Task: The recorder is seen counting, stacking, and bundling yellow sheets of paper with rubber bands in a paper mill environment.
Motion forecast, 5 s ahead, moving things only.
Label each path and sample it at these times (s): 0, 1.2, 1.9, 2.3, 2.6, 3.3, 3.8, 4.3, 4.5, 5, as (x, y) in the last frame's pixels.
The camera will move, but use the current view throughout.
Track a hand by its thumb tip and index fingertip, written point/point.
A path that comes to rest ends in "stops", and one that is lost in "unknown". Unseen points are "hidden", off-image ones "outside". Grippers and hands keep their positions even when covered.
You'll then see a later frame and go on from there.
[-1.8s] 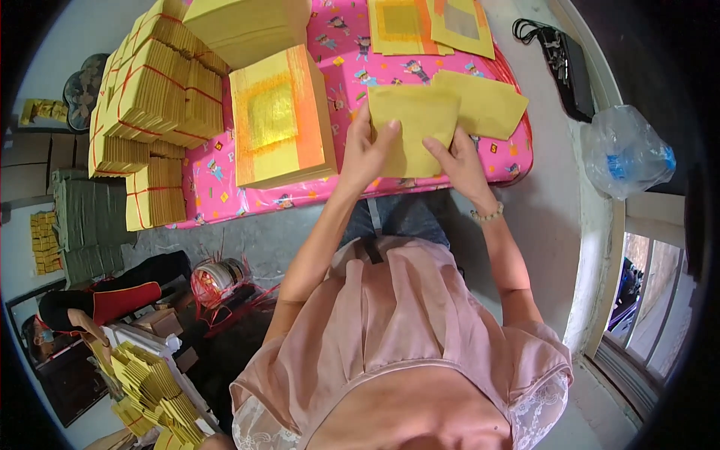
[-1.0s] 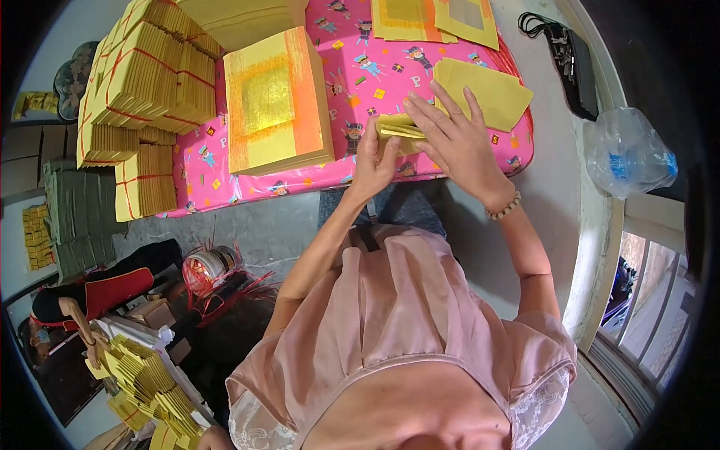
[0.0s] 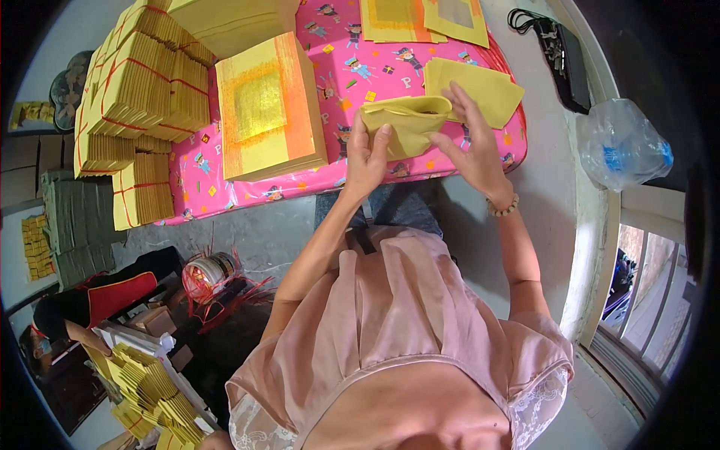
folded wad of yellow paper: (406, 121) (401, 140) (401, 135) (401, 131) (391, 121) (420, 121) (417, 129) (430, 138) (445, 139) (443, 173)
left hand: (389, 124)/(383, 106) (385, 119)/(384, 99) (388, 113)/(389, 96) (385, 112)/(382, 89) (373, 106)/(366, 83) (373, 126)/(355, 103) (376, 107)/(363, 85) (389, 107)/(375, 79) (411, 115)/(412, 100) (436, 148)/(435, 138)
right hand: (434, 133)/(448, 89) (429, 111)/(420, 121) (421, 138)/(413, 143) (419, 149)/(412, 153) (418, 157)/(410, 156) (465, 123)/(463, 118) (457, 129)/(466, 117) (474, 131)/(477, 114) (486, 132)/(484, 117) (465, 152)/(463, 134)

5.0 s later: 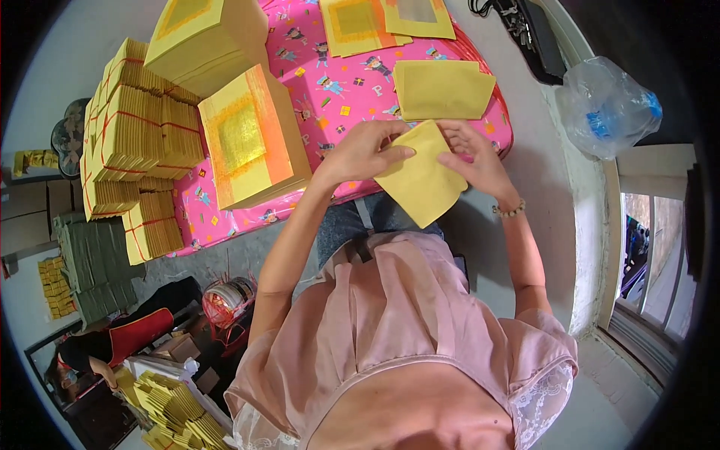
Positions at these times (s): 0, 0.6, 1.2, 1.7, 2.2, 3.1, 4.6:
folded wad of yellow paper: (423, 174) (430, 177) (435, 174) (437, 169) (441, 170) (430, 154) (436, 96)
small pile of folded yellow paper: (443, 89) (443, 89) (443, 89) (443, 89) (443, 89) (443, 89) (437, 120)
left hand: (411, 151)/(410, 142) (424, 161)/(420, 142) (429, 163)/(433, 147) (420, 168)/(426, 156) (420, 174)/(425, 164) (402, 171)/(402, 129) (413, 96)/(403, 78)
right hand: (441, 149)/(438, 132) (441, 160)/(441, 148) (449, 168)/(449, 156) (449, 180)/(447, 162) (449, 181)/(450, 166) (473, 147)/(475, 140) (466, 101)/(479, 102)

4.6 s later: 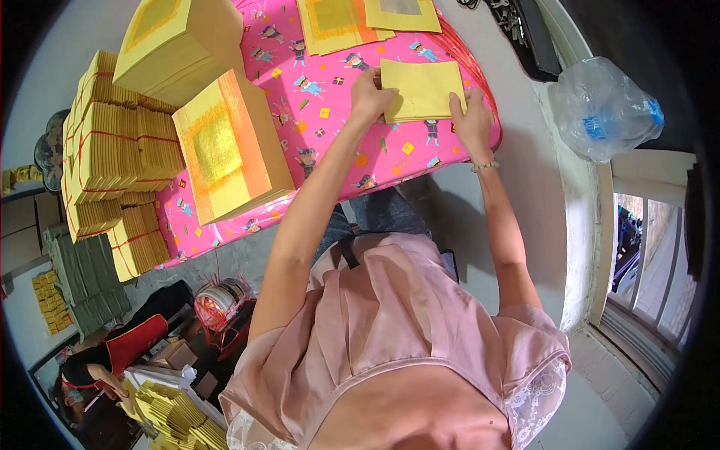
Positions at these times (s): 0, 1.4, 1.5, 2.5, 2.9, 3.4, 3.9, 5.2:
batch of gold-foil yellow sheets: hidden hidden hidden hidden hidden (219, 152) (217, 151) (208, 118)
left hand: (398, 90)/(387, 71) (429, 121)/(431, 87) (429, 121)/(431, 87) (417, 113)/(413, 84) (324, 187)/(327, 165) (238, 210)/(222, 195) (230, 207)/(221, 195) (225, 156)/(197, 131)
right hand: (453, 95)/(467, 96) (440, 110)/(438, 81) (441, 109)/(440, 80) (458, 87)/(455, 64) (387, 112)/(373, 91) (282, 184)/(272, 168) (269, 172)/(274, 167) (227, 74)/(245, 76)

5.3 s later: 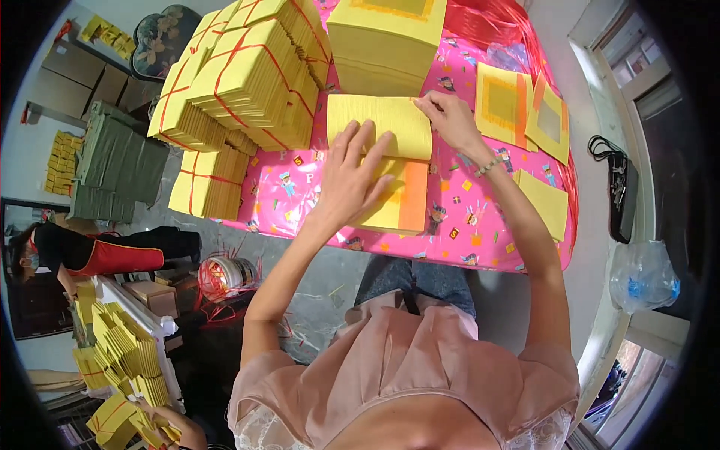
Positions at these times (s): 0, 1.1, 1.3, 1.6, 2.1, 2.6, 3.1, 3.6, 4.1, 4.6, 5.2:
right hand: (417, 101)/(425, 112) (384, 110)/(381, 100) (385, 109)/(382, 98) (386, 111)/(383, 99) (390, 117)/(386, 100) (397, 174)/(400, 140) (400, 190)/(392, 145) (405, 192)/(394, 151) (407, 190)/(394, 153) (405, 181)/(394, 147) (406, 159)/(400, 137)

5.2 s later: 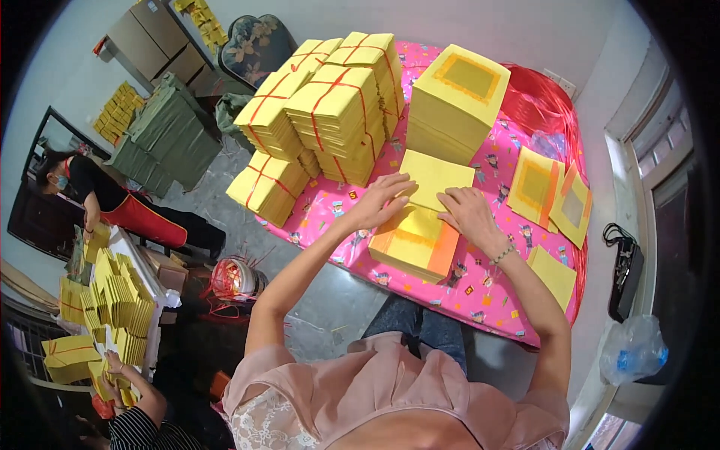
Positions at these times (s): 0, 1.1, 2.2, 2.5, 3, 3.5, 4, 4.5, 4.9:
batch of gold-foil yellow sheets: (435, 181) (374, 214) (356, 233) (347, 224) (347, 224) (347, 224) (347, 224) (347, 224) hidden
yellow paper bundle tied with red ribbon: (273, 110) (273, 110) (273, 110) (273, 110) (273, 110) (273, 110) (287, 113) (273, 108) (237, 105)
left hand: (406, 202)/(412, 182) (346, 223)/(332, 216) (336, 240)/(313, 235) (344, 223)/(347, 218) (225, 188)/(252, 186) (226, 142)/(235, 140) (236, 132)/(246, 130) (258, 120)/(269, 118) (245, 95)/(268, 117)
right hand: (443, 214)/(442, 194) (453, 220)/(451, 199) (447, 254)/(444, 225) (383, 220)/(383, 200) (287, 228)/(282, 200) (279, 131)/(282, 125) (292, 104)/(307, 110) (283, 98)/(288, 105) (228, 82)/(225, 88)

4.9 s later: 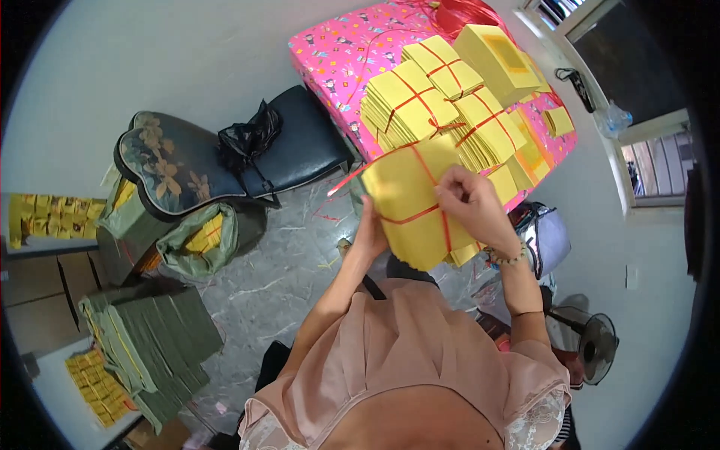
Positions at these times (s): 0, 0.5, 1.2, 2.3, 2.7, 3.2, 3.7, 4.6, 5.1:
yellow paper bundle tied with red ribbon: (422, 205) (355, 192) (330, 161) (283, 172) (310, 171) (295, 188) hidden hidden hidden
yellow paper bundle tied with red ribbon: (409, 101) (407, 103) (405, 105) (328, 154) (360, 135) (341, 145) hidden hidden hidden
yellow paper bundle tied with red ribbon: (443, 66) (443, 66) (443, 66) (443, 66) (455, 86) (451, 79) (316, 50) (116, 195) (148, 164)
left hand: (361, 194)/(401, 188) (321, 185)/(349, 180) (289, 159)/(318, 154) (292, 154)/(322, 156) (285, 158)/(312, 146) (265, 183)/(290, 164) unknown
right hand: (438, 191)/(447, 198) (415, 105)/(424, 106) (420, 93)/(429, 100) (413, 46)/(417, 48) (469, 72)/(479, 77) (463, 64)/(472, 69) (332, 16)/(344, 19) (106, 187)/(114, 180) (138, 163)/(144, 151)

